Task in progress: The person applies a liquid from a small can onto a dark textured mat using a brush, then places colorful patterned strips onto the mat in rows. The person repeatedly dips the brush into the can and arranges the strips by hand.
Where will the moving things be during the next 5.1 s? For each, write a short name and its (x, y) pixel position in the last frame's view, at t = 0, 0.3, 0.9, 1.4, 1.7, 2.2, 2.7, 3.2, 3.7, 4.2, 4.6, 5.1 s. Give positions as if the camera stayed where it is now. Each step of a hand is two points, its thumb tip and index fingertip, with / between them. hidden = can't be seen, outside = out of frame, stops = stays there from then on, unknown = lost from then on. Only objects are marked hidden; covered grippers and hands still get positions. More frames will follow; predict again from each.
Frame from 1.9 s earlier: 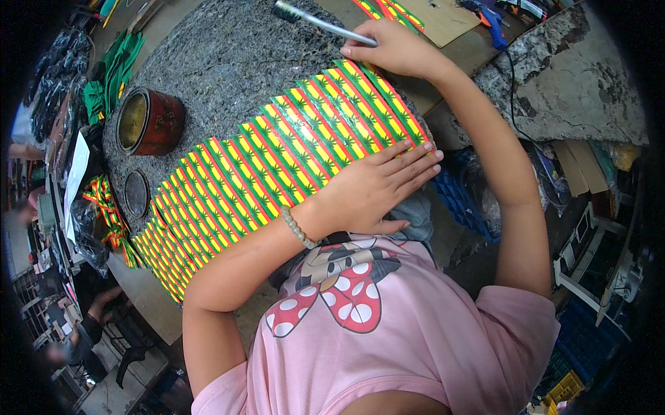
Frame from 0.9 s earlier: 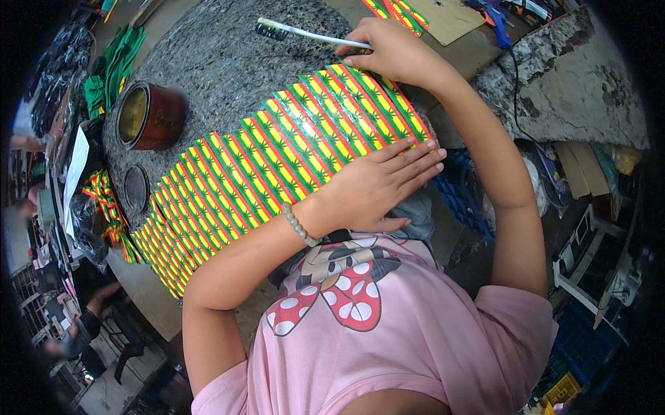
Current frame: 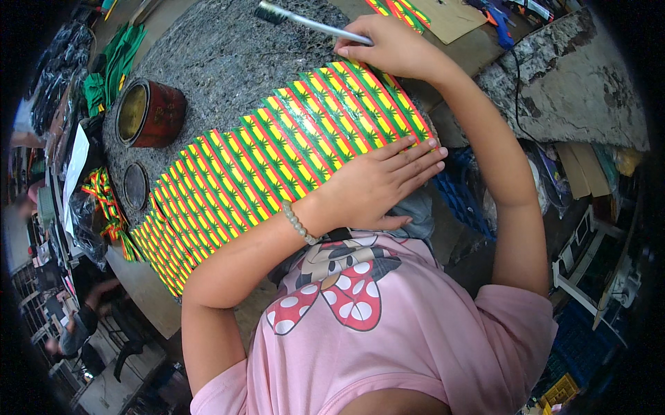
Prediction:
white toothbrush with dark bristles: (314, 24) (306, 38) (302, 47) (310, 37) (311, 37) (333, 22) (394, 92) (240, 16) (155, 83) (179, 13) (429, 102) outside
right hand: (342, 52)/(341, 46) (349, 49)/(344, 44) (343, 65)/(344, 58) (345, 62)/(345, 56) (345, 60)/(345, 55) (345, 42)/(343, 36) (421, 90)/(413, 79) (266, 10)/(258, 1) (164, 58)/(161, 58) (228, 21)/(208, 42) (452, 106)/(434, 88) (374, 25)/(377, 7)

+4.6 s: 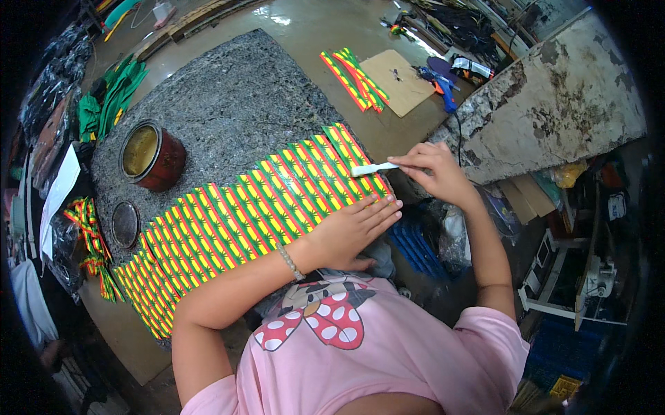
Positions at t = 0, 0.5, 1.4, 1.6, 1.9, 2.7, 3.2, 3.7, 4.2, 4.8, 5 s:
white toothbrush with dark bristles: (387, 166) (358, 78) (302, 112) (302, 113) (304, 110) (330, 101) (323, 100) (322, 101) (322, 101) (380, 160) (347, 109)
right hand: (405, 167)/(391, 155) (347, 105)/(349, 88) (322, 131)/(323, 126) (320, 129)/(320, 123) (323, 127)/(323, 122) (341, 124)/(340, 118) (337, 126)/(338, 119) (336, 126)/(335, 120) (333, 126)/(333, 119) (394, 158)/(391, 152) (363, 112)/(361, 105)

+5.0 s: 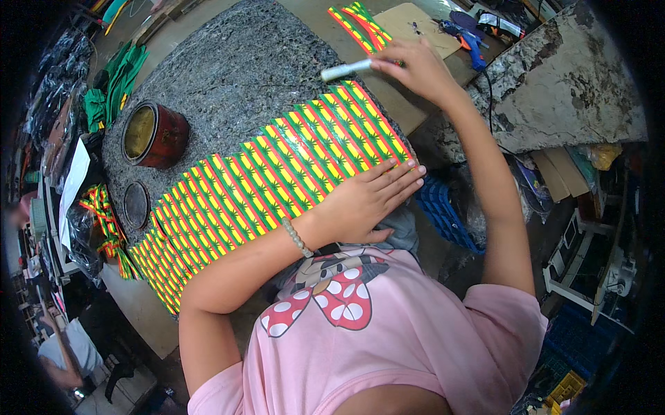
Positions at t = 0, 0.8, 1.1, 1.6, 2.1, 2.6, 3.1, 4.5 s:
white toothbrush with dark bristles: (362, 65) (361, 57) (400, 105) (385, 117) (386, 124) (516, 126) (448, 145) (560, 210)
right hand: (379, 68)/(377, 60) (383, 60)/(380, 56) (417, 98)/(415, 95) (401, 111)/(397, 104) (401, 117)/(398, 107) (492, 138)/(463, 134) (415, 169)/(412, 170) (542, 250)/(521, 267)

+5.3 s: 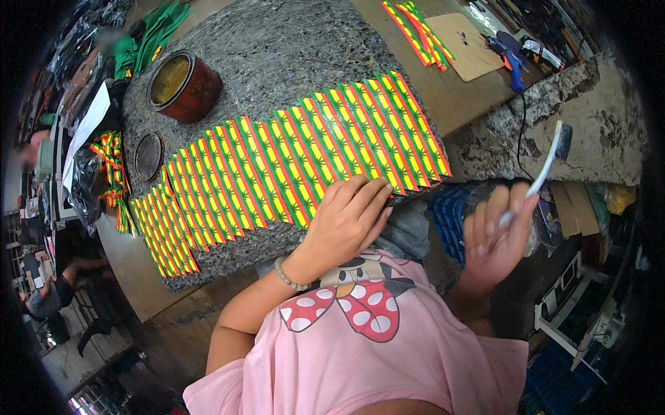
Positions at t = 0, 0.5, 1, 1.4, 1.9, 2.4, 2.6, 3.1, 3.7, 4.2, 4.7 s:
white toothbrush with dark bristles: (540, 176) (258, 45) (192, 78) (188, 107) (415, 158) (413, 148) (385, 110) (419, 186) (368, 131) (398, 175) (385, 179)
left hand: (384, 214)/(390, 189) (427, 221)/(441, 181) (422, 207)/(439, 175) (416, 215)/(431, 186) (412, 220)/(432, 191) (408, 222)/(432, 192) (408, 222)/(432, 192) (402, 278)/(422, 271) (380, 261)/(392, 236) (371, 250)/(385, 233) (361, 240)/(381, 228)
right hand: (534, 195)/(512, 203) (309, 55)/(290, 40) (197, 66)/(198, 60) (192, 95)/(195, 100) (433, 157)/(430, 147) (433, 147)/(433, 139) (407, 113)/(406, 103) (436, 187)/(435, 178) (390, 134)/(389, 124) (417, 172)/(415, 161) (414, 179)/(400, 171)

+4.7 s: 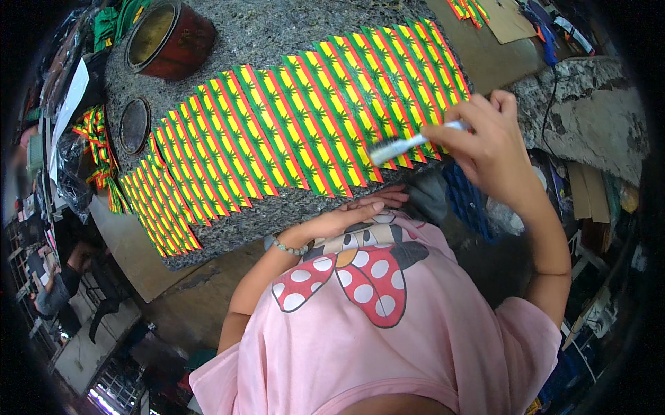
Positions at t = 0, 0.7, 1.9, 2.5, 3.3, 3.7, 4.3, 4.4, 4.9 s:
white toothbrush with dark bristles: (416, 140) (414, 148) (189, 68) (478, 124) (467, 161) (415, 82) (480, 100) (465, 79) (490, 160)
left hand: (383, 206)/(402, 192) (374, 202)/(388, 187) (390, 188)/(404, 207) (396, 182)/(401, 188) (386, 182)/(393, 188) (359, 178)/(375, 177) (334, 166)/(357, 168) (332, 167)/(354, 169) (332, 161)/(355, 166)
right hand: (448, 142)/(434, 133) (440, 153)/(430, 142) (192, 48)/(211, 61) (490, 128)/(489, 121) (483, 153)/(482, 143) (435, 85)/(434, 77) (497, 101)/(495, 94) (484, 83)/(482, 74) (505, 152)/(505, 148)

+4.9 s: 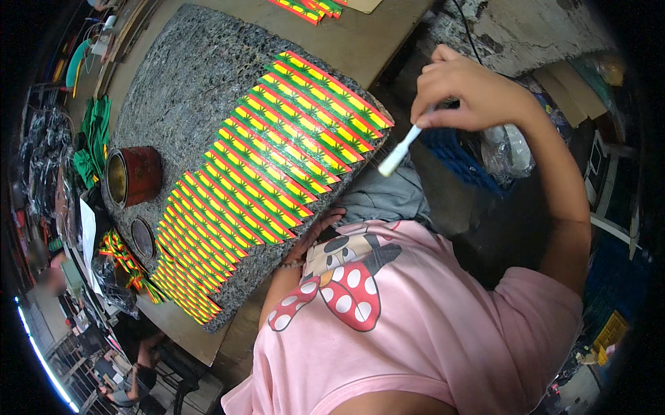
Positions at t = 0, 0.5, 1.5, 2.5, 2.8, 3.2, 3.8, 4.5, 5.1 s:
white toothbrush with dark bristles: (410, 137) (354, 85) (430, 125) (406, 113) (334, 136) (355, 139) (380, 155) (430, 102) (368, 69)
left hand: (304, 200)/(328, 194) (305, 208)/(324, 197) (294, 200)/(320, 194) (303, 211)/(322, 200) (309, 223)/(320, 214) (307, 244)/(312, 232) (266, 244)/(277, 225) (261, 250)/(285, 227) (264, 251)/(280, 231)
right hand: (421, 120)/(422, 114) (373, 74)/(375, 65) (445, 116)/(442, 109) (424, 111)/(418, 105) (362, 124)/(351, 116) (381, 129)/(372, 121) (403, 143)/(400, 151) (448, 101)/(435, 96) (389, 61)/(379, 58)

